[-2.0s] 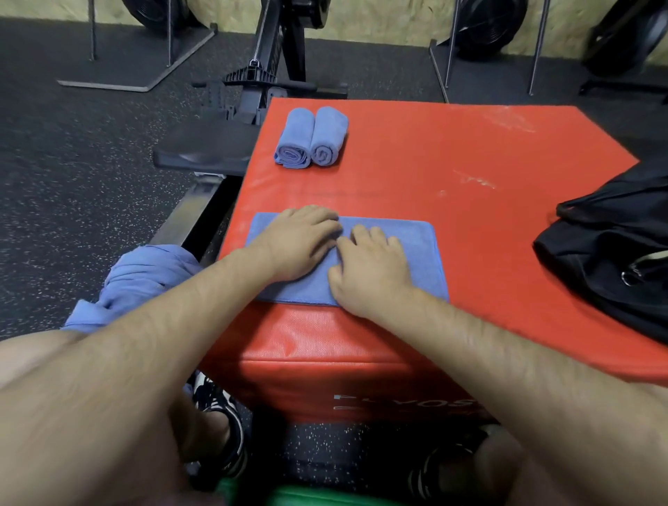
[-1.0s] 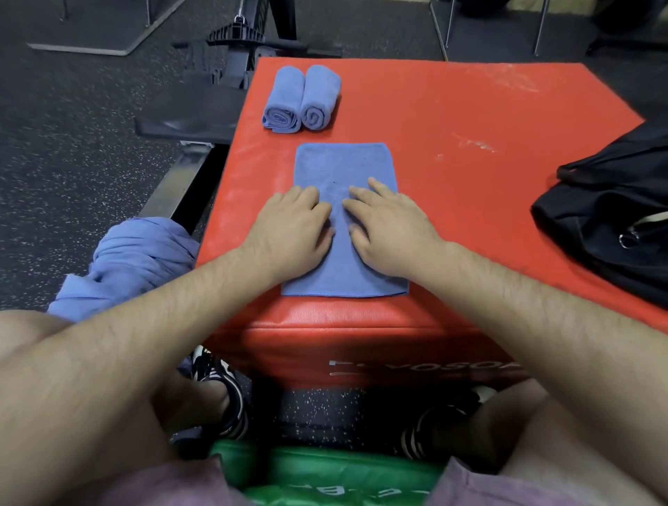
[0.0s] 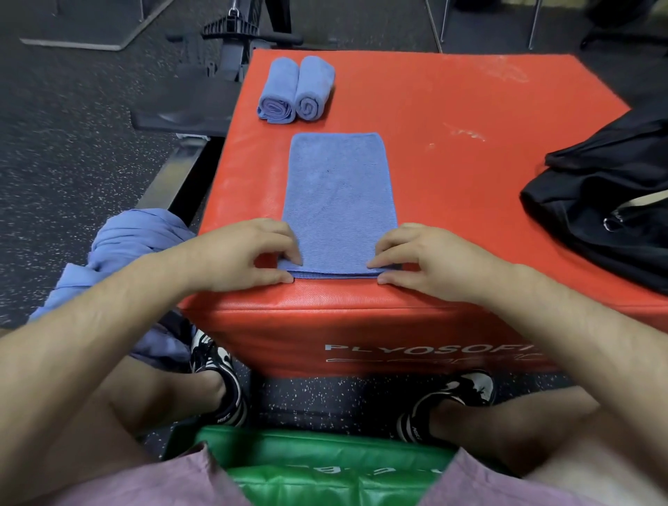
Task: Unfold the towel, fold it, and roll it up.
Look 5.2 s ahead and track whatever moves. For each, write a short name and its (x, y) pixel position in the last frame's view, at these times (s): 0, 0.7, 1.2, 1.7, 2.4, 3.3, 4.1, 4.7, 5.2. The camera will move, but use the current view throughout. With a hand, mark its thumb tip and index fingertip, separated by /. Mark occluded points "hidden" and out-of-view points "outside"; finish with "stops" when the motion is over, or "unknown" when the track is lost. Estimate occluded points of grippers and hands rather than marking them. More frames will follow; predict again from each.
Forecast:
blue towel: (338, 202) (339, 196) (338, 194) (340, 198) (341, 194) (343, 197) (345, 208) (345, 222) (345, 202)
left hand: (296, 279)/(297, 266) (288, 242)/(294, 239) (297, 261)/(295, 243) (292, 232)/(293, 232) (297, 238)/(299, 222) (308, 240)/(306, 208) (309, 203)/(317, 200) (319, 224)/(318, 208) (338, 210)/(336, 187)
right hand: (380, 278)/(370, 266) (384, 244)/(376, 241) (387, 262)/(382, 247) (393, 239)/(385, 231) (389, 242)/(385, 228) (386, 244)/(386, 218) (391, 223)/(379, 212) (383, 227)/(366, 212) (357, 216)/(355, 193)

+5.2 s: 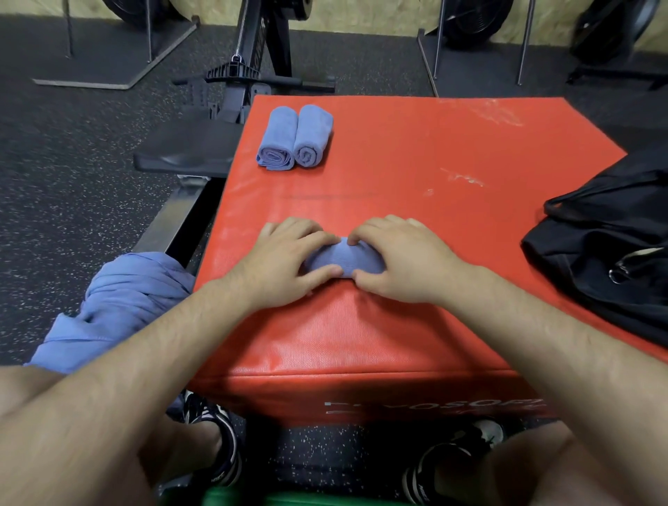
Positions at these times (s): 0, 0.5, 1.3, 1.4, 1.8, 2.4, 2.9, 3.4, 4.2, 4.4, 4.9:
blue towel: (343, 258) (346, 233) (346, 156) (346, 143) (335, 135) (339, 119) (362, 126) (338, 135) stops
left hand: (336, 267)/(335, 240) (344, 257)/(343, 215) (314, 166)/(309, 126) (308, 148)/(284, 111) (336, 143)/(325, 126) (330, 139)/(325, 106) (297, 154)/(289, 133) (294, 168)/(289, 142) (171, 221)/(172, 190) (118, 274)/(124, 250) (75, 314)/(81, 302)
right hand: (356, 273)/(354, 247) (358, 253)/(349, 220) (369, 173)/(365, 141) (365, 165)/(370, 126) (335, 177)/(347, 132) (344, 148)/(356, 112) (364, 135)/(379, 121) (338, 139)/(348, 133) (171, 214)/(178, 196) (128, 262)/(130, 246) (107, 293)/(115, 291)

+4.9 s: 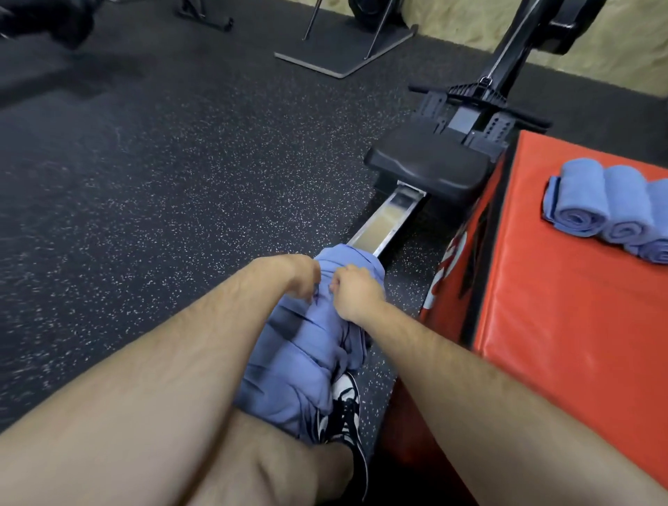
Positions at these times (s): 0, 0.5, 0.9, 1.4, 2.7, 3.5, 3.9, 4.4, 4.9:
blue towel: (336, 297) (336, 301) (356, 294) (449, 236) outside outside (666, 305) (667, 309) outside
left hand: (311, 294)/(311, 280) (294, 314)/(294, 296) (354, 245)/(348, 231) (437, 169)/(444, 153) outside outside/(660, 193) outside outside outside
right hand: (335, 284)/(337, 282) (347, 289)/(337, 284) (360, 235)/(366, 242) (478, 174)/(481, 186) outside outside outside outside outside

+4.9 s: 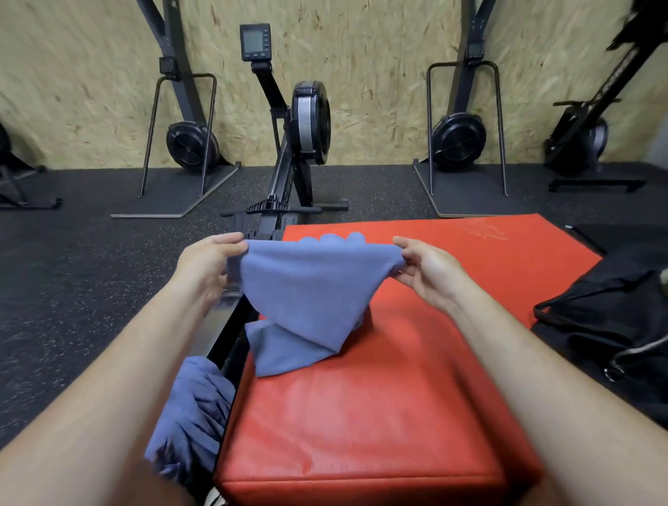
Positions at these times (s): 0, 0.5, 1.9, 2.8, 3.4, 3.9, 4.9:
blue towel: (310, 294) (321, 241) (342, 218) (340, 365) (343, 365) (350, 402) (352, 402)
left hand: (250, 248)/(248, 236) (209, 151)/(202, 132) (242, 133)/(235, 136) (282, 361)/(271, 380) (338, 416)/(317, 353) (323, 375)/(314, 343) (296, 328)/(289, 329)
right hand: (400, 256)/(391, 244) (420, 136)/(401, 117) (450, 127)/(443, 126) (421, 369)/(431, 386) (371, 394)/(377, 352) (379, 359)/(379, 329) (392, 314)/(404, 313)

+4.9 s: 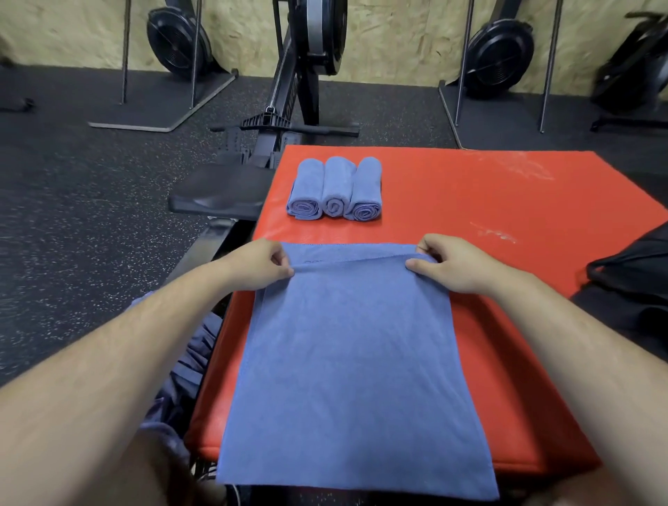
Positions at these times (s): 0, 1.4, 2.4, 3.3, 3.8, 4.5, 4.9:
blue towel: (353, 360) (342, 326) (350, 262) (350, 336) (348, 324) (348, 302) (348, 299)
left hand: (292, 270)/(283, 271) (278, 224)/(269, 223) (218, 107)/(226, 117) (233, 340)/(230, 344) (252, 275)/(253, 279) (261, 263)/(258, 276) (267, 251)/(269, 257)
right hand: (411, 263)/(426, 263) (423, 230)/(426, 235) (503, 127)/(493, 131) (483, 352)/(481, 359) (450, 281)/(446, 286) (431, 263)/(428, 268) (430, 258)/(426, 261)

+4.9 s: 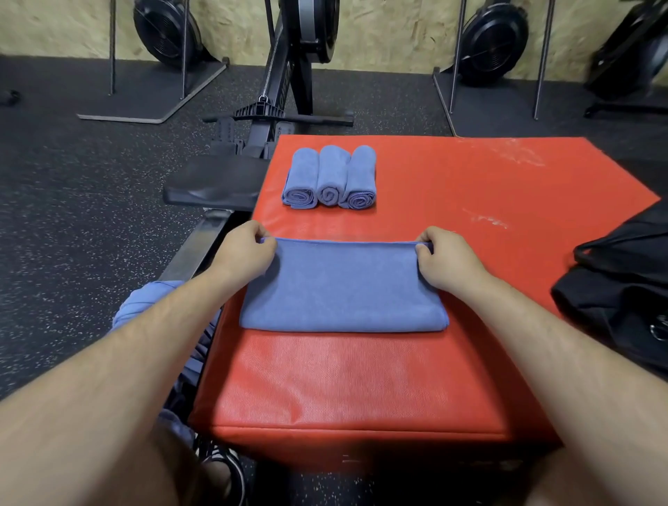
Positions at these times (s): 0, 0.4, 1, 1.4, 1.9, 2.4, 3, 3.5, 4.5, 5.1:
blue towel: (344, 286) (346, 279) (342, 279) (345, 280) (343, 279) (356, 301) (355, 306) (354, 294) stops
left hand: (264, 240)/(266, 246) (286, 237)/(279, 225) (301, 258)/(295, 235) (320, 263)/(323, 244) (327, 279)/(323, 264) (343, 345)/(340, 328) (315, 375)/(314, 361) (306, 333)/(307, 331) (304, 330)/(306, 323) (314, 341)/(316, 324)
right hand: (424, 244)/(419, 248) (411, 243)/(417, 224) (387, 260)/(396, 238) (378, 267)/(384, 238) (338, 294)/(352, 276) (374, 310)/(370, 297) (398, 383)/(390, 358) (410, 335)/(401, 332) (406, 342)/(400, 323) (399, 352)/(395, 329)

